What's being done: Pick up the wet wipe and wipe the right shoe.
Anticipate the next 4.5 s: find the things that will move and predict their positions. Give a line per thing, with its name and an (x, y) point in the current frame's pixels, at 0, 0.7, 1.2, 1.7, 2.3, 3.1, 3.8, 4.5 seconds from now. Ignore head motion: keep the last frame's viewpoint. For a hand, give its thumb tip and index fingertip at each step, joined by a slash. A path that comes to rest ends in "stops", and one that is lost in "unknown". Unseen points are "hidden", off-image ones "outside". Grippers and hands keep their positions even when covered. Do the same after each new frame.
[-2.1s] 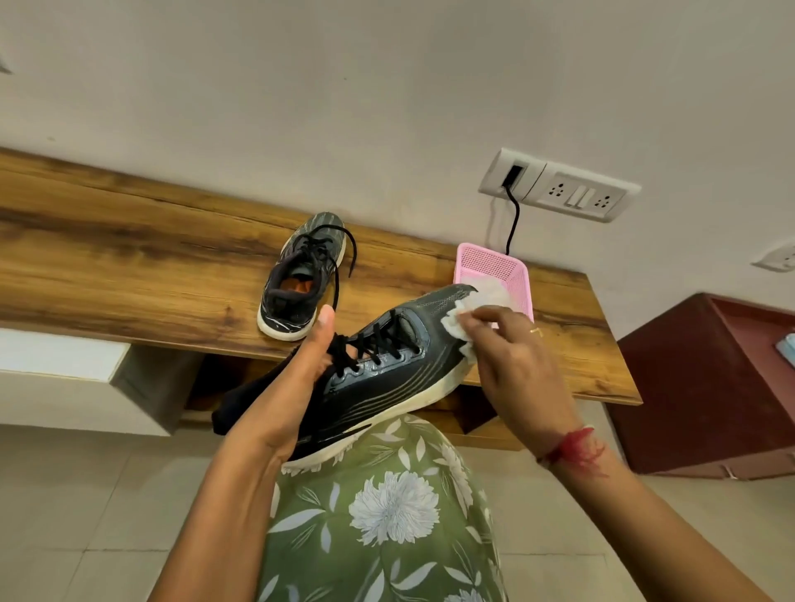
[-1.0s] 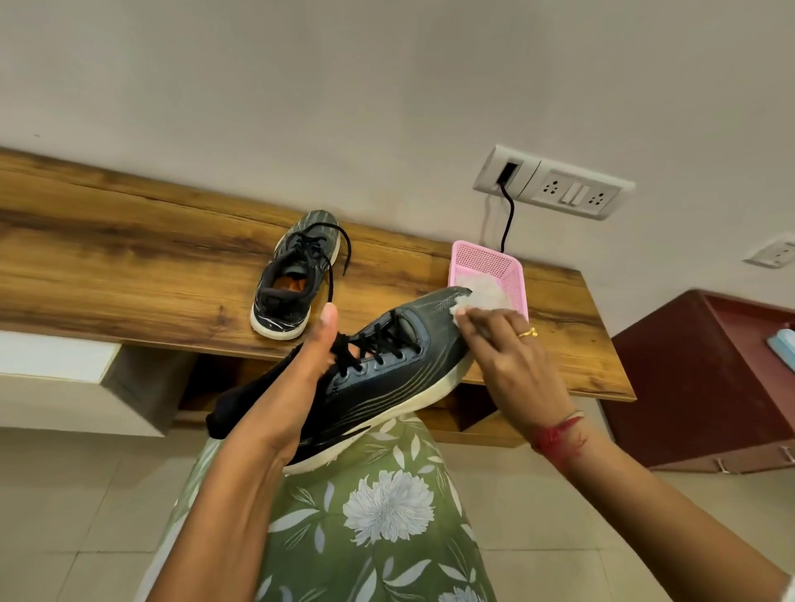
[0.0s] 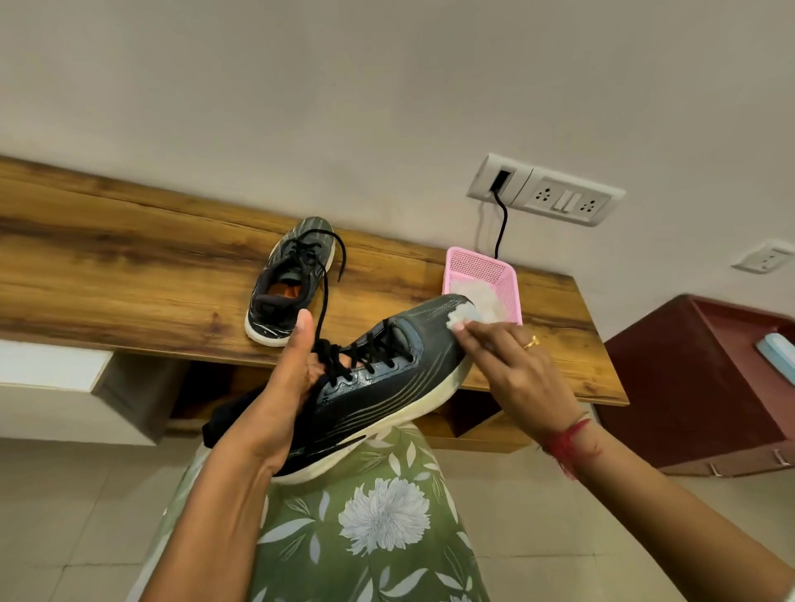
white wet wipe: (462, 317) (450, 323) (455, 313) (429, 357) (431, 335) (460, 317) (404, 396) (398, 393)
left hand: (315, 300)/(388, 363) (301, 296)/(378, 345) (292, 295)/(379, 347) (287, 307)/(381, 353) (290, 307)/(383, 350) (368, 349)/(365, 377) (317, 320)/(390, 374) (312, 307)/(377, 352)
right hand: (481, 349)/(462, 320) (470, 354)/(452, 327) (467, 351)/(448, 322) (441, 397)/(422, 370) (443, 372)/(429, 345) (472, 328)/(462, 294) (406, 376)/(367, 360) (387, 376)/(361, 327)

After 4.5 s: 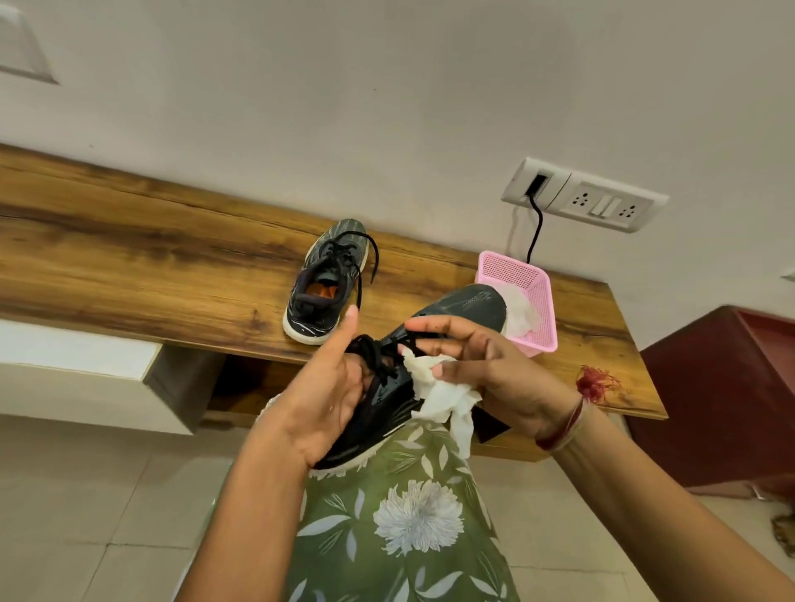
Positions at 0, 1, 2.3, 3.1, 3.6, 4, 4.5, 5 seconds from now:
black and grey sneaker: (388, 379) (354, 336) (383, 378) (394, 383) (396, 381) (397, 385) (397, 390) (404, 391)
white wet wipe: (441, 395) (462, 337) (473, 321) (473, 330) (493, 327) (495, 331) (474, 343) (475, 341)
left hand: (359, 307)/(418, 354) (250, 285)/(345, 311) (357, 291)/(361, 342) (363, 296)/(337, 342) (364, 300)/(361, 386) (366, 305)/(363, 390) (359, 308)/(380, 410) (364, 308)/(384, 398)
right hand: (430, 378)/(404, 329) (474, 320)/(471, 289) (503, 373)/(483, 330) (469, 360)/(467, 337) (520, 363)/(504, 331) (512, 373)/(501, 334) (500, 391)/(476, 355) (492, 381)/(474, 348)

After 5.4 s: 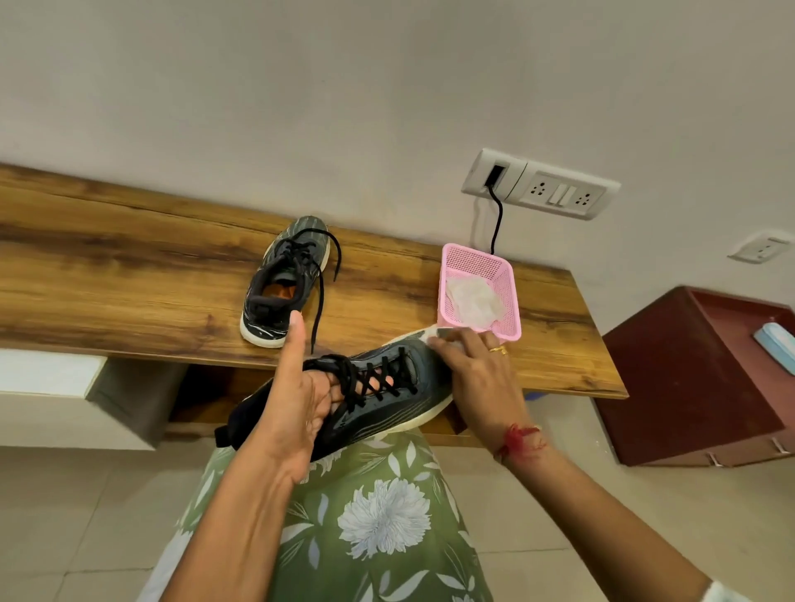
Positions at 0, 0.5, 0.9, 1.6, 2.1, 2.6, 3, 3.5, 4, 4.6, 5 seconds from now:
black and grey sneaker: (350, 393) (350, 387) (346, 397) (363, 377) (362, 379) (365, 366) (360, 372) stops
white wet wipe: (430, 335) (424, 332) (419, 348) (499, 336) (480, 324) (460, 328) (462, 313) (478, 317) (467, 318) (432, 337) (461, 303)
left hand: (304, 308)/(326, 391) (301, 310)/(319, 393) (299, 316)/(313, 396) (294, 312)/(352, 388) (282, 316)/(354, 360) (273, 326)/(309, 406) (290, 320)/(349, 416) (283, 312)/(349, 377) (292, 319)/(343, 395) (273, 324)/(306, 394) (275, 326)/(307, 395)
right hand: (454, 371)/(434, 342) (444, 365)/(421, 340) (439, 375)/(415, 352) (507, 323)/(504, 298) (463, 340)/(476, 312) (457, 374)/(453, 336) (475, 317)/(468, 295) (490, 317)/(490, 300) (465, 321)/(469, 313) (442, 357)/(428, 343) (470, 344)/(463, 311)

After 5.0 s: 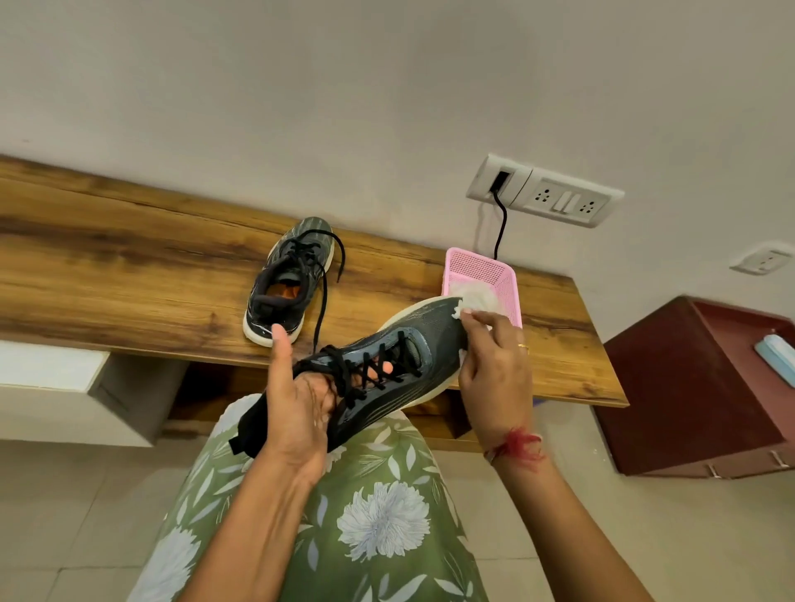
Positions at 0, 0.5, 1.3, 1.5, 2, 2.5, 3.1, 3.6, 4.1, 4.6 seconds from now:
black and grey sneaker: (359, 374) (360, 374) (353, 366) (356, 367) (349, 362) (352, 362) (362, 358) (356, 354) (352, 359) (349, 374)
white wet wipe: (465, 308) (483, 326) (469, 329) (461, 306) (465, 341) (462, 334) (471, 293) (447, 346) (439, 349) (451, 351)
left hand: (281, 326)/(310, 396) (288, 312)/(355, 404) (255, 322)/(301, 396) (269, 321)/(322, 411) (296, 313)/(352, 342) (315, 347)/(353, 353) (331, 345)/(360, 342) (327, 346)/(353, 337) (327, 351)/(360, 345) (344, 356)/(360, 363)
right hand: (472, 349)/(466, 316) (496, 331)/(489, 300) (484, 338)/(473, 305) (473, 346)/(464, 306) (480, 324)/(472, 298) (474, 327)/(472, 304) (486, 316)/(479, 283) (459, 324)/(453, 297) (453, 340)/(445, 313) (469, 322)/(475, 298)

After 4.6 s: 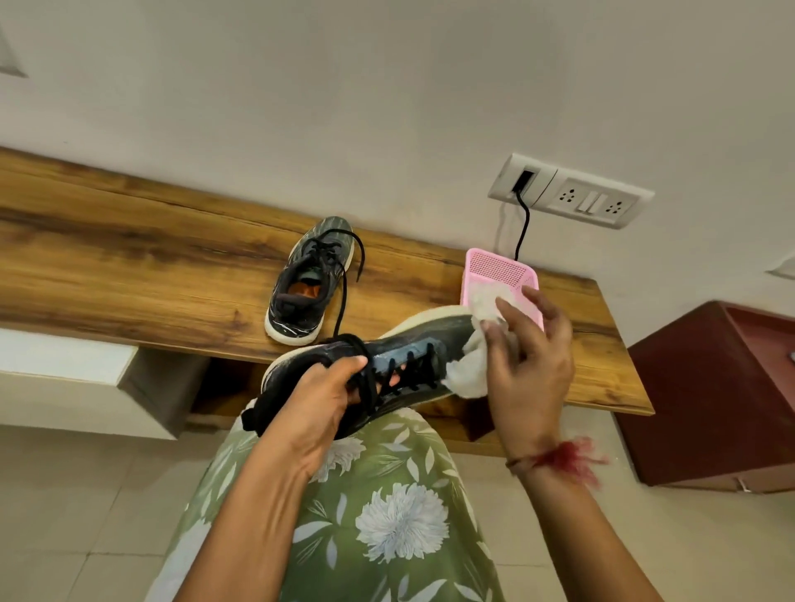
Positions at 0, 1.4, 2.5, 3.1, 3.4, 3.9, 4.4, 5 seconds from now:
black and grey sneaker: (370, 375) (374, 351) (376, 350) (369, 358) (372, 356) (374, 358) (369, 355) (363, 359)
white wet wipe: (475, 354) (489, 317) (451, 366) (478, 331) (434, 347) (488, 345) (460, 338) (408, 387)
left hand: (366, 357)/(381, 363) (338, 338)/(367, 337) (348, 336)/(369, 340) (344, 344)/(381, 343) (325, 336)/(371, 337) (303, 326)/(374, 334) (300, 324)/(386, 328) (301, 327)/(394, 336)
right hand: (493, 324)/(499, 300) (503, 331)/(493, 304) (474, 344)/(469, 312) (491, 344)/(477, 319) (460, 356)/(438, 326) (505, 344)/(501, 318) (478, 344)/(464, 321) (429, 362)/(412, 344)

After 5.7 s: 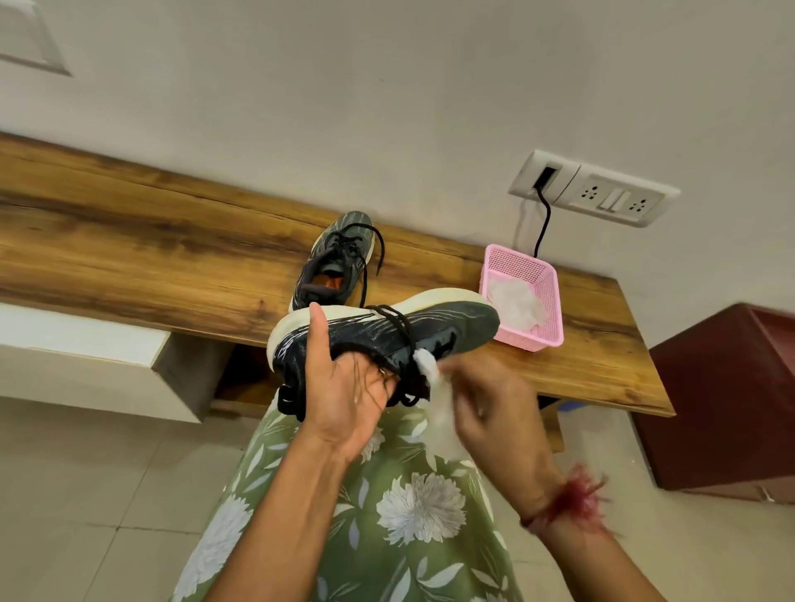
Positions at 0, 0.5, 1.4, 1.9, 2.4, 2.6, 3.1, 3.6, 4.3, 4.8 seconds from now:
black and grey sneaker: (376, 340) (375, 345) (359, 328) (390, 335) (397, 338) (398, 341) (396, 339) (404, 337) (411, 342) (417, 341)
white wet wipe: (437, 400) (416, 302) (624, 344) (483, 340) (437, 328) (455, 326) (443, 324) (426, 333) (500, 333) (472, 329)
left hand: (322, 307)/(410, 321) (339, 314)/(414, 318) (281, 308)/(360, 301) (320, 312)/(389, 314) (330, 314)/(405, 317) (333, 316)/(405, 318) (327, 315)/(407, 320) (328, 317)/(410, 321) (369, 333)/(403, 330) (403, 346)/(428, 335)
right hand: (453, 383)/(431, 367) (395, 314)/(404, 322) (704, 300)/(672, 307) (501, 321)/(514, 301) (449, 356)/(430, 328) (470, 353)/(448, 322) (454, 364)/(435, 330) (445, 370)/(423, 337) (515, 346)/(509, 319) (478, 357)/(467, 325)

